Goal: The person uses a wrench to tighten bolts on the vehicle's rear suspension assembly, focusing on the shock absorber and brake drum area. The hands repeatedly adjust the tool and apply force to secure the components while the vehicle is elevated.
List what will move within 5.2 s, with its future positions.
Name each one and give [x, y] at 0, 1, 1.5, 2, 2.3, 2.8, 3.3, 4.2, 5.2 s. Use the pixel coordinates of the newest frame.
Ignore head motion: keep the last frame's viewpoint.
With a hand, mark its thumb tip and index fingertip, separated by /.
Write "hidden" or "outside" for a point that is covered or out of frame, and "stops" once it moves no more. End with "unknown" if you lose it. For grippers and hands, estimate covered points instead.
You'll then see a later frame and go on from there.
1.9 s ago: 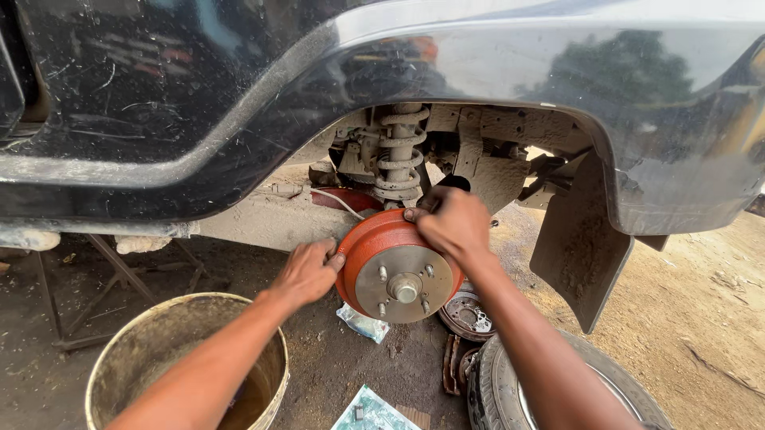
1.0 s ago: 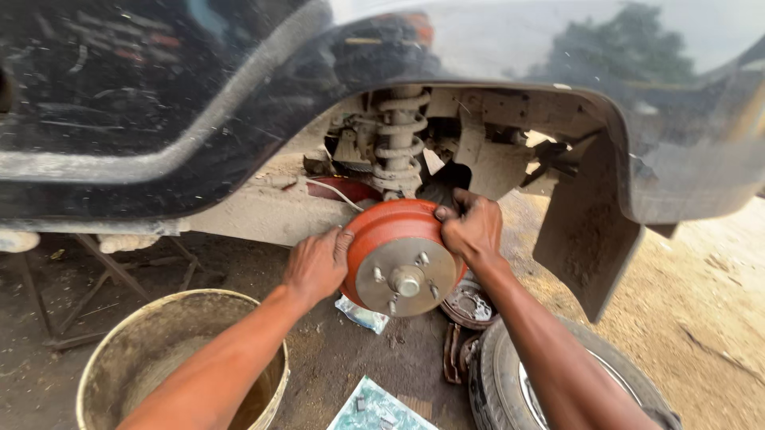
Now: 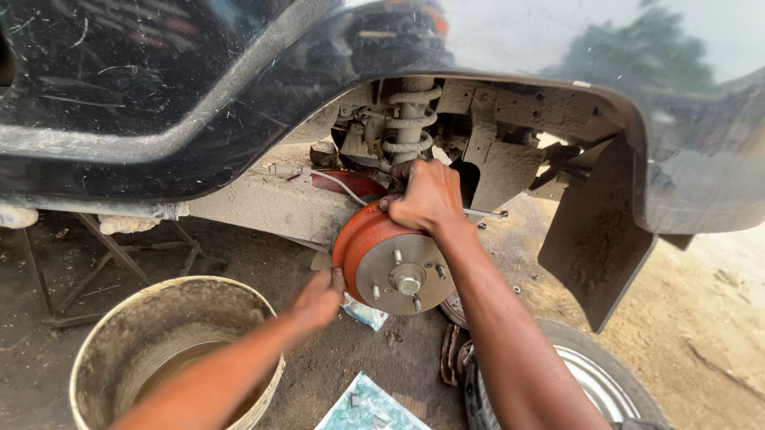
silver ring wrench: [480, 214] [463, 212] [469, 212] [469, 210] [467, 227] [464, 212] [457, 165] [465, 167] [463, 167]
left hand: [341, 269]/[341, 281] [435, 190]/[414, 212] [439, 192]/[415, 199] [437, 192]/[411, 194] [445, 191]/[418, 188] [437, 191]/[421, 196] [435, 189]/[423, 192] [427, 187]/[418, 194] [423, 189]/[415, 200]
right hand: [386, 206]/[402, 186] [462, 213]/[462, 208] [461, 209]/[461, 203] [457, 210]/[458, 203] [463, 224]/[463, 216] [457, 217]/[458, 214] [470, 173]/[471, 168] [476, 172]/[484, 182] [468, 178]/[465, 175]

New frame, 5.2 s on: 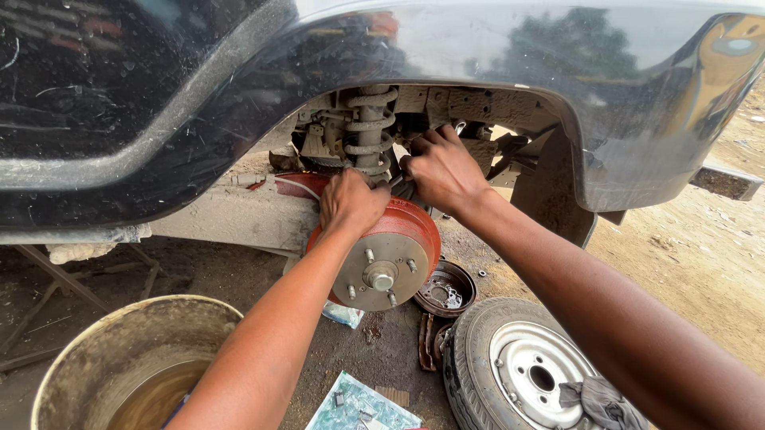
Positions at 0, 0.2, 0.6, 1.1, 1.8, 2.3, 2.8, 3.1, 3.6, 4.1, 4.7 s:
silver ring wrench: [418, 166] [413, 162] [424, 212] [420, 213] [400, 161] [400, 162] [416, 201] [420, 210] [421, 209] [420, 204] [424, 198]
left hand: [382, 189]/[375, 201] [385, 188]/[376, 195] [382, 190]/[371, 189] [381, 190]/[370, 189] [381, 194]/[373, 199] [383, 191]/[375, 198] [385, 188]/[373, 185] [385, 188]/[372, 191] [387, 185]/[374, 190] [386, 186]/[372, 195] [384, 185]/[367, 188]
right hand: [424, 176]/[421, 174] [423, 169]/[428, 179] [427, 212]/[421, 208] [420, 222]/[417, 217] [411, 160]/[416, 167] [415, 167]/[421, 172] [427, 200]/[423, 197] [423, 219]/[421, 216] [430, 210]/[431, 211] [436, 205]/[432, 207] [450, 183]/[453, 181]

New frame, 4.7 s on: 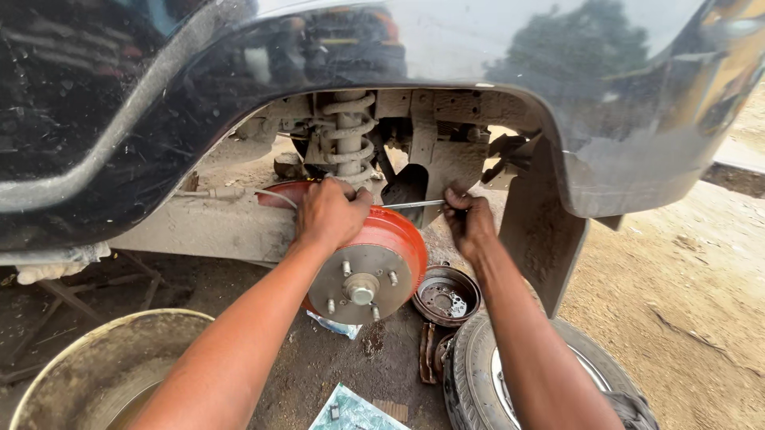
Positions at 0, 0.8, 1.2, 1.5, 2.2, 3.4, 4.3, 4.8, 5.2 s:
silver ring wrench: [418, 204] [415, 204] [418, 204] [414, 205] [465, 207] hidden hidden hidden hidden
left hand: [369, 194]/[354, 197] [373, 197]/[352, 195] [372, 197]/[354, 199] [371, 191]/[358, 196] [364, 191]/[351, 199] [340, 188]/[337, 205] [347, 195]/[340, 208] [351, 194]/[332, 201] [350, 196]/[337, 196]
right hand: [445, 188]/[449, 185] [443, 197]/[437, 195] [445, 193]/[439, 192] [442, 194]/[437, 192] [464, 222]/[466, 220] [359, 210]/[361, 215] [372, 205]/[373, 213] [365, 204]/[371, 214] [365, 199]/[378, 206]

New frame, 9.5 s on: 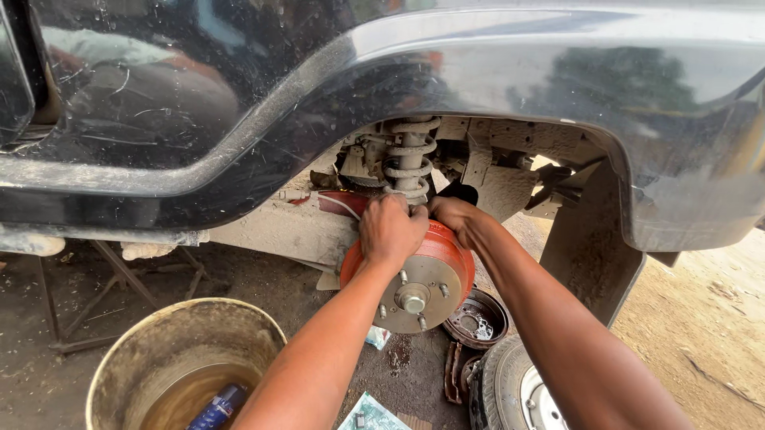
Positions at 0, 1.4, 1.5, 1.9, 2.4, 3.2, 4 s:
left hand: [422, 206]/[406, 216] [415, 224]/[398, 227] [405, 224]/[391, 227] [361, 325]/[355, 337] [386, 248]/[375, 224] [379, 298]/[346, 261] [380, 311]/[346, 276]
right hand: [419, 216]/[413, 225] [465, 243]/[468, 262] [463, 240]/[469, 258] [362, 249]/[373, 234] [476, 232]/[469, 238] [458, 199]/[463, 199] [420, 187]/[428, 174]

